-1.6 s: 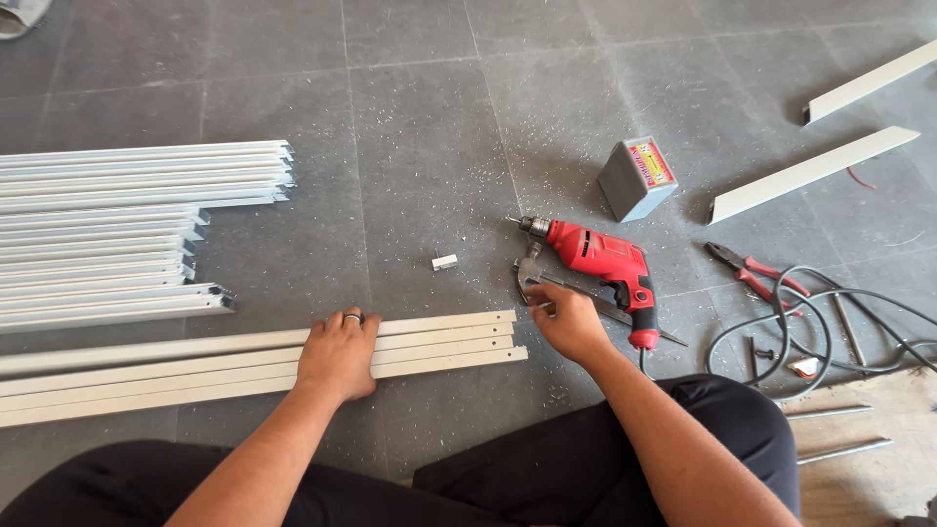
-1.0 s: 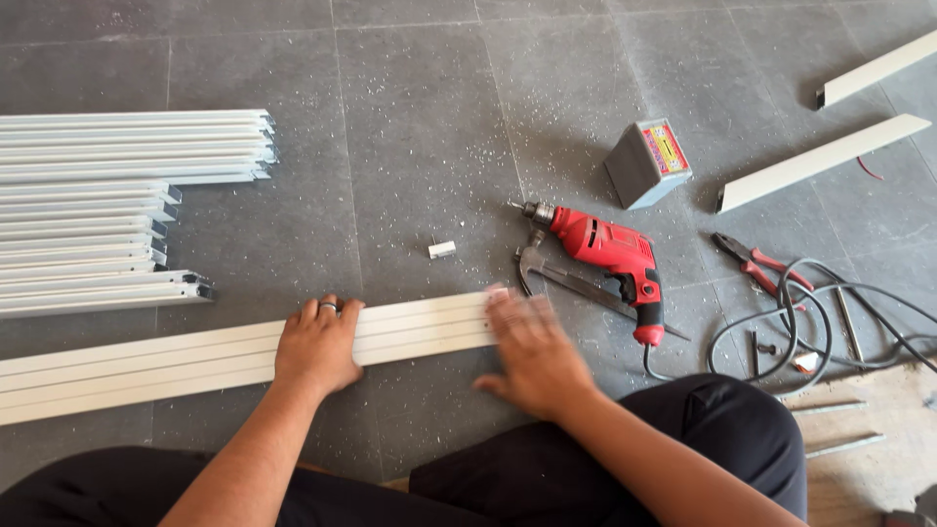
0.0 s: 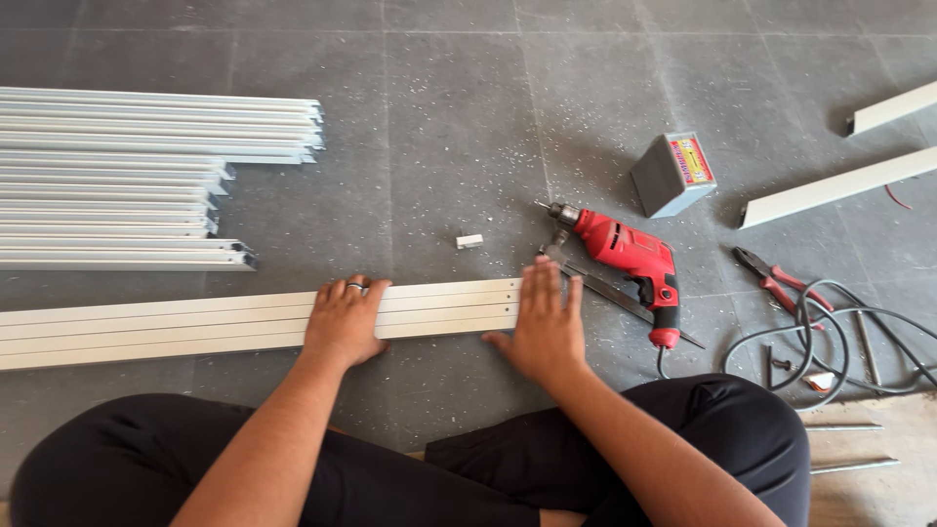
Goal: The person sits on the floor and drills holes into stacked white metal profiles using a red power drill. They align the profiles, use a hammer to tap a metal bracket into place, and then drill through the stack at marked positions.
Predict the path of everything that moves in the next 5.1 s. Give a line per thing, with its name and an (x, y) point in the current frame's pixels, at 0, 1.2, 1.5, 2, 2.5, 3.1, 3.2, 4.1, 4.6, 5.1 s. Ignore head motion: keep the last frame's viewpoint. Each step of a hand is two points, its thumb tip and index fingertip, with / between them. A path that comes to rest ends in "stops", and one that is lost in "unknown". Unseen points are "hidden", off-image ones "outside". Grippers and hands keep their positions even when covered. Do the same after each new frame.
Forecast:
small metal bracket: (468, 242) (468, 242) (468, 242) (468, 242) (468, 242) (468, 242) (468, 242) (468, 242) (468, 242) (513, 260)
long white metal profile: (263, 341) (124, 294) (71, 252) (290, 120) (477, 260) (463, 308) (454, 305) (252, 352) (237, 351) (237, 351)
long white metal profile: (263, 328) (75, 286) (19, 235) (183, 140) (482, 250) (460, 292) (451, 291) (242, 338) (270, 327) (270, 327)
long white metal profile: (263, 315) (130, 247) (103, 190) (240, 114) (461, 200) (440, 276) (440, 272) (215, 331) (231, 320) (231, 320)
long white metal profile: (263, 302) (149, 221) (134, 160) (232, 109) (452, 173) (437, 261) (444, 254) (215, 316) (227, 308) (227, 308)
left hand: (384, 347)/(383, 279) outside/(72, 226) outside (210, 5)/outside (393, 262)/(414, 237) (415, 346)/(427, 247) (422, 342)/(427, 246) (338, 345)/(347, 289) (335, 367)/(323, 287) (377, 353)/(349, 270)
right hand: (479, 341)/(520, 269) (468, 276)/(467, 187) (420, 314)/(453, 236) (445, 97)/outside (669, 107)/(654, 69) (535, 242)/(541, 237) (520, 243)/(531, 239) (480, 292)/(478, 297) (489, 259)/(483, 224) (510, 267)/(517, 252)

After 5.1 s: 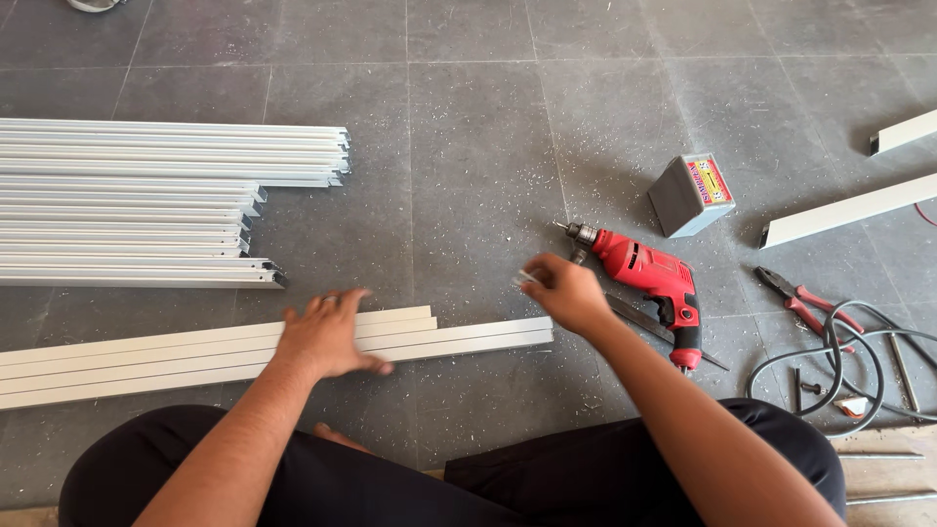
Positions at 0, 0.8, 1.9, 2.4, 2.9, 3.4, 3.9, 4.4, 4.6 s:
claw hammer: (632, 316) (632, 316) (632, 316) (632, 316) (632, 316) (632, 316) (632, 316) (632, 316) (593, 278)
small metal bracket: (526, 280) (490, 342) (519, 334) stops
long white metal profile: (256, 372) (294, 371) (297, 372) (313, 365) stops
left hand: (390, 373)/(363, 290) (488, 358)/(493, 330) (519, 348)/(515, 326) stops
right hand: (523, 287)/(530, 271) (504, 338)/(498, 337) (540, 327)/(526, 332) (546, 323)/(533, 327) (549, 316)/(538, 319) (550, 312)/(538, 316) (519, 333)/(523, 328) (561, 282)/(569, 276) (590, 298)/(609, 271)

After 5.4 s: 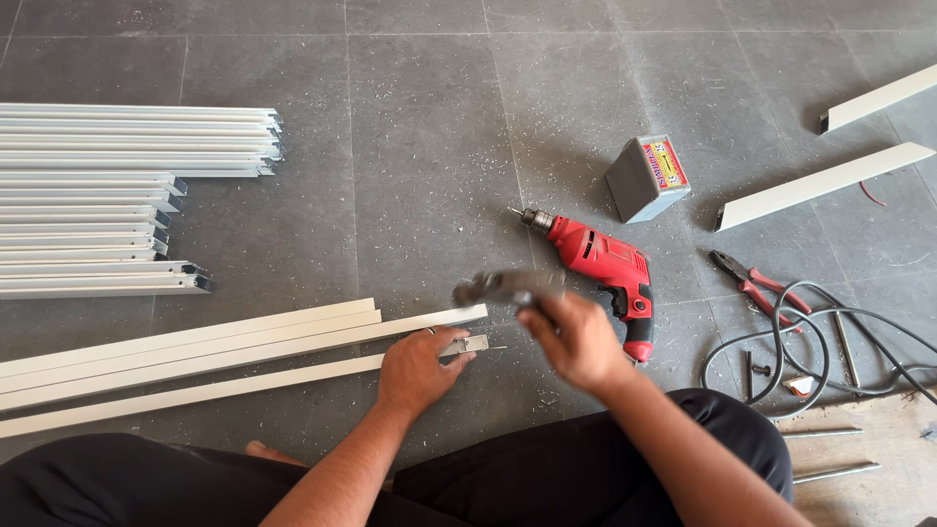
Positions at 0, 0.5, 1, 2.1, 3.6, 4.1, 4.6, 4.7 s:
claw hammer: (524, 290) (498, 326) (518, 331) (532, 265) stops
small metal bracket: (468, 344) (470, 346) (465, 345) (477, 322) (468, 309) stops
left hand: (473, 357)/(464, 337) (473, 357)/(455, 343) (471, 356)/(456, 343) (478, 336)/(468, 310) (475, 322)/(463, 304) stops
right hand: (525, 316)/(525, 294) (507, 347)/(514, 330) (519, 344)/(517, 325) (530, 283)/(536, 265) stops

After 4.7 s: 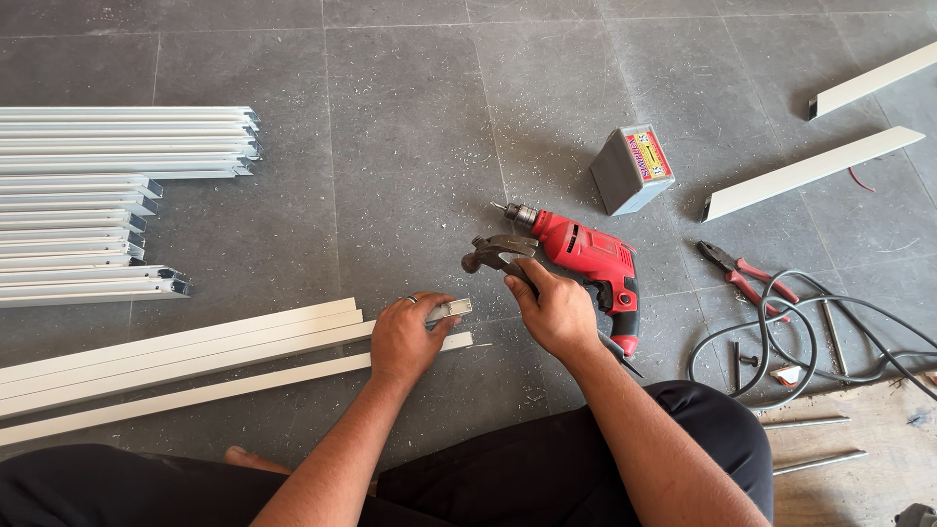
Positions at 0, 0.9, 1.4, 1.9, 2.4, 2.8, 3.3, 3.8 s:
claw hammer: (512, 263) (505, 270) (481, 295) (493, 290) (504, 268) (507, 272) (506, 274) (518, 265)
small metal bracket: (452, 307) (453, 308) (450, 310) (454, 312) (436, 313) (412, 332) (375, 310) (431, 295)
long white metal profile: (242, 356) (242, 356) (242, 356) (242, 356) (223, 371) (225, 394) stops
long white metal profile: (184, 351) (184, 351) (184, 351) (184, 351) (184, 351) (129, 376) (143, 355) (204, 327)
long white metal profile: (182, 338) (182, 338) (182, 338) (182, 338) (182, 338) (126, 360) (140, 340) (203, 311)
left hand: (460, 321)/(448, 304) (459, 321)/(448, 305) (460, 323)/(443, 302) (460, 324)/(446, 300) (438, 325)/(424, 310) (413, 343)/(400, 328) (366, 323)/(361, 303) (422, 308)/(422, 286)
right hand: (508, 279)/(518, 266) (503, 286)/(511, 271) (487, 310)/(495, 297) (499, 307)/(512, 300) (509, 287)/(515, 276) stops

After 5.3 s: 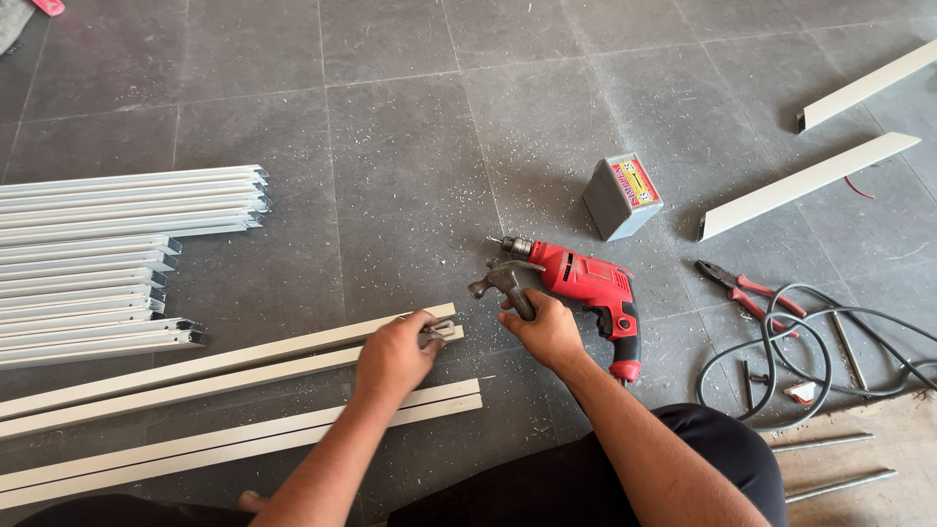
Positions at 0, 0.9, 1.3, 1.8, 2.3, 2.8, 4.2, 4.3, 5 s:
small metal bracket: (438, 331) (448, 333) (447, 334) (448, 334) (448, 333) (447, 335) (456, 334) (467, 336) (440, 315)
left hand: (442, 342)/(434, 324) (455, 347)/(444, 327) (454, 348)/(443, 327) (453, 348)/(444, 327) (452, 347)/(445, 327) (453, 348)/(444, 329) (461, 350)/(450, 329) (469, 350)/(459, 331) (447, 326)/(438, 309)
right hand: (503, 318)/(510, 309) (502, 318)/(512, 309) (502, 318)/(512, 310) (500, 317)/(510, 311) (499, 318)/(508, 311) (495, 312)/(513, 314) (508, 295)/(519, 287) stops

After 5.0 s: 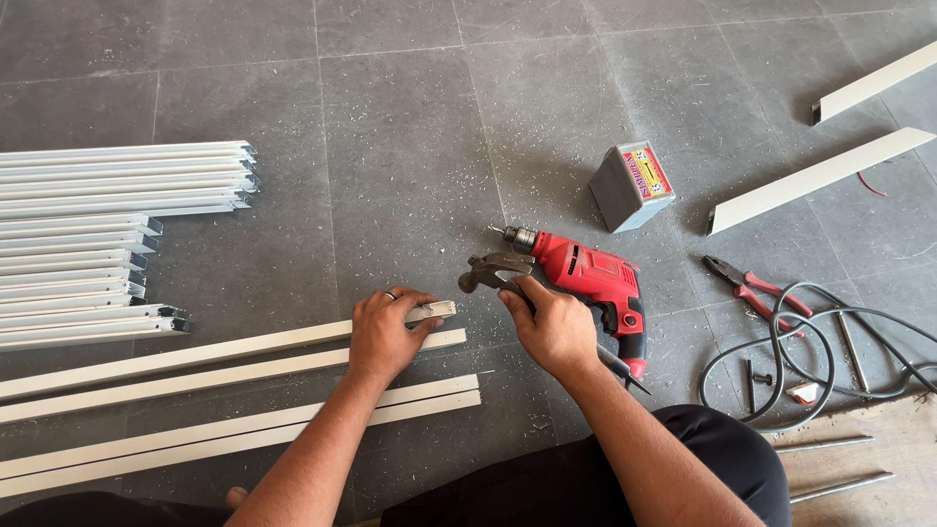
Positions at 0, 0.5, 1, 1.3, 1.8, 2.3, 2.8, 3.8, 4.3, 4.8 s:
claw hammer: (505, 278) (504, 280) (504, 281) (504, 281) (501, 284) (499, 285) (499, 285) (474, 291) (487, 289) (495, 298)
small metal bracket: (435, 310) (436, 308) (437, 307) (436, 308) (437, 307) (436, 309) (436, 308) (434, 309) (433, 281) (419, 276)
long white metal profile: (234, 373) (234, 373) (234, 373) (234, 373) (234, 373) (234, 373) (234, 373) (234, 373) (234, 373) (185, 395)
long white metal profile: (227, 348) (227, 348) (227, 348) (227, 348) (227, 348) (227, 348) (227, 348) (227, 348) (227, 348) (180, 372)
left hand: (442, 322)/(432, 304) (445, 321)/(433, 302) (444, 321)/(433, 304) (444, 322)/(433, 304) (443, 321)/(434, 303) (443, 322)/(433, 304) (444, 322)/(434, 304) (441, 324)/(432, 302) (445, 291)/(426, 267) (378, 440)/(382, 323)
right hand: (504, 295)/(514, 286) (502, 297)/(512, 287) (501, 296)/(511, 287) (500, 297)/(512, 288) (499, 298)/(510, 291) (496, 299)/(509, 290) (496, 301)/(509, 292) (477, 308)/(492, 303) (498, 312)/(503, 290) (518, 300)/(529, 286)

